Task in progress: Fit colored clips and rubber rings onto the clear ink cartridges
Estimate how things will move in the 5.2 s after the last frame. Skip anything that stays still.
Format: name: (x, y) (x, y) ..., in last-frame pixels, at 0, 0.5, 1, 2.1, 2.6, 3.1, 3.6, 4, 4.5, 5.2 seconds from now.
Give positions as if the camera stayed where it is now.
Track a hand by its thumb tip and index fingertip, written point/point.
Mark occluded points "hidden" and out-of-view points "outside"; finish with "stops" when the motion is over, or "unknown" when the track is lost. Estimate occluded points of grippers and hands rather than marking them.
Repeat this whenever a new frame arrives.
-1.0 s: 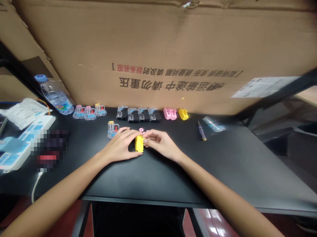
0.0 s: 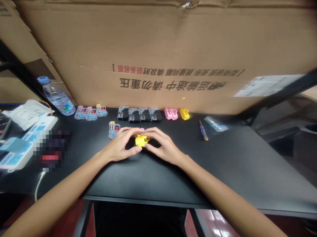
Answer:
right hand: (145, 144)/(140, 136) (142, 143)/(142, 141) (149, 138)/(148, 138) (146, 137)/(143, 137) (144, 141)/(143, 140) (143, 141)/(143, 136) (143, 141)/(144, 138) (141, 144)/(142, 140) (142, 145)/(146, 137) (143, 145)/(147, 138)

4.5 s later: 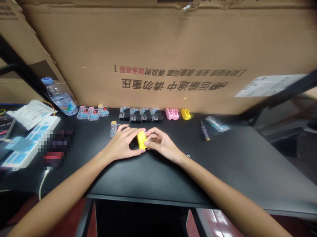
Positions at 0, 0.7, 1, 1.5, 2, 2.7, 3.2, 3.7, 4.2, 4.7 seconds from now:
yellow plastic clip: (142, 140) (143, 142) (142, 140) (141, 138) (142, 136) (148, 138) (147, 139) (146, 140) (147, 141) (148, 137)
clear cartridge with yellow cap: (114, 129) (114, 129) (114, 129) (114, 129) (114, 129) (114, 129) (120, 134) (126, 137) (133, 143) (137, 134)
left hand: (144, 150)/(146, 130) (144, 151)/(148, 132) (143, 148)/(146, 130) (142, 146)/(144, 129) (142, 145)/(143, 128) (129, 134)/(129, 118) (126, 145)/(129, 127) (130, 145)/(136, 124) (138, 152)/(144, 130) (138, 144)/(140, 124)
right hand: (143, 144)/(147, 137) (145, 145)/(148, 137) (144, 142)/(147, 137) (146, 139)/(148, 136) (147, 136)/(145, 134) (146, 141)/(145, 131) (144, 141)/(144, 132) (144, 142)/(145, 134) (143, 145)/(147, 137) (145, 139)/(144, 132)

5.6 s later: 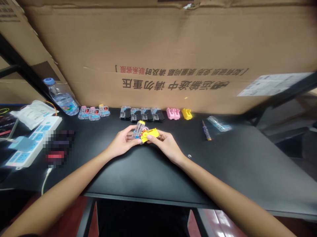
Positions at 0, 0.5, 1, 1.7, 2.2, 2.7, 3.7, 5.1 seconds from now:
clear cartridge with yellow cap: (141, 131) (141, 132) (141, 130) (140, 128) (141, 134) (134, 126) (140, 129) (141, 135)
left hand: (142, 141)/(141, 128) (144, 143)/(142, 130) (143, 139)/(141, 127) (141, 135)/(137, 128) (140, 141)/(141, 132) (137, 135)/(134, 126) (141, 140)/(138, 129) (140, 138)/(139, 129)
right hand: (146, 136)/(144, 134) (145, 137)/(144, 136) (148, 134)/(149, 128) (146, 137)/(144, 138) (150, 142)/(146, 143) (151, 137)/(150, 126) (146, 138)/(143, 132) (150, 139)/(148, 132)

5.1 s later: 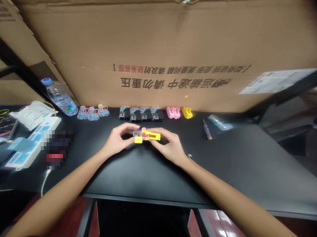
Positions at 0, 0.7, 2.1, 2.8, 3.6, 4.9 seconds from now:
yellow plastic clip: (152, 135) (150, 128) (146, 131) (145, 130) (143, 126) (155, 113)
clear cartridge with yellow cap: (140, 136) (138, 128) (140, 126) (141, 126) (138, 123) (150, 111)
left hand: (139, 139)/(138, 129) (139, 137)/(135, 119) (142, 139)/(137, 122) (141, 137)/(134, 117) (140, 135)/(131, 114) (110, 120)/(107, 111)
right hand: (149, 139)/(147, 132) (156, 136)/(149, 128) (148, 135)/(148, 132) (150, 134)/(154, 117) (146, 138)/(142, 132) (184, 114)/(182, 110)

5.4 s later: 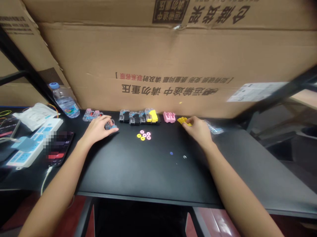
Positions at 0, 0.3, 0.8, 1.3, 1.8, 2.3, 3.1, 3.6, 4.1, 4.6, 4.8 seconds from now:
yellow plastic clip: (184, 121) (186, 114) (141, 139) (135, 136) (134, 137) (137, 139) (138, 142) (140, 140) (140, 137) (131, 133) (130, 134)
clear cartridge with yellow cap: (109, 124) (116, 132) (117, 131) (117, 131) (117, 131) (117, 131) (117, 131) (117, 131) (117, 131) hidden hidden
yellow rubber ring: (139, 136) (139, 136) (139, 136) (139, 136) (139, 136) hidden hidden hidden hidden (138, 136) (140, 142)
left hand: (117, 129)/(112, 126) (121, 139)/(121, 128) (142, 149)/(143, 131) (135, 143)/(137, 128) (134, 143)/(136, 129) (136, 146)/(140, 133) (138, 147)/(144, 134) (141, 150)/(141, 133) (140, 146)/(142, 128) (133, 141)/(133, 127) (132, 141)/(131, 127)
right hand: (184, 124)/(187, 123) (184, 117)/(191, 112) (142, 139)/(144, 132) (143, 140)/(141, 140) (144, 142)/(142, 141) (143, 139)/(142, 139) (142, 139)/(146, 135) (146, 140)/(141, 135) (141, 142)/(142, 140) (143, 141)/(136, 137) (141, 143)/(136, 143)

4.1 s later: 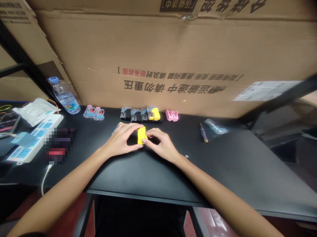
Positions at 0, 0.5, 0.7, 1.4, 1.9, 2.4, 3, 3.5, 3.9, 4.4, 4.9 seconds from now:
yellow plastic clip: (142, 136) (133, 131) (132, 132) (139, 138) (140, 137) (142, 137) (149, 136) stops
clear cartridge with yellow cap: (118, 128) hidden hidden hidden hidden hidden (120, 133) (124, 129) (134, 127) (139, 131) (139, 131)
left hand: (141, 145)/(144, 126) (134, 139)/(135, 125) (133, 139)/(133, 125) (141, 146)/(141, 130) (138, 144)/(141, 128) (143, 150)/(142, 128) (125, 125)/(120, 119) (127, 136)/(119, 134) (136, 135)/(134, 134) (141, 139)/(140, 138) (142, 140)/(140, 138)
right hand: (143, 140)/(144, 138) (144, 139)/(137, 135) (142, 142)/(137, 141) (143, 138)/(143, 137) (146, 134)/(146, 132) (145, 139)/(141, 132) (146, 140)/(144, 130) (144, 140)/(144, 131) (146, 134)/(144, 130) (148, 133)/(144, 130) (147, 133)/(144, 133)

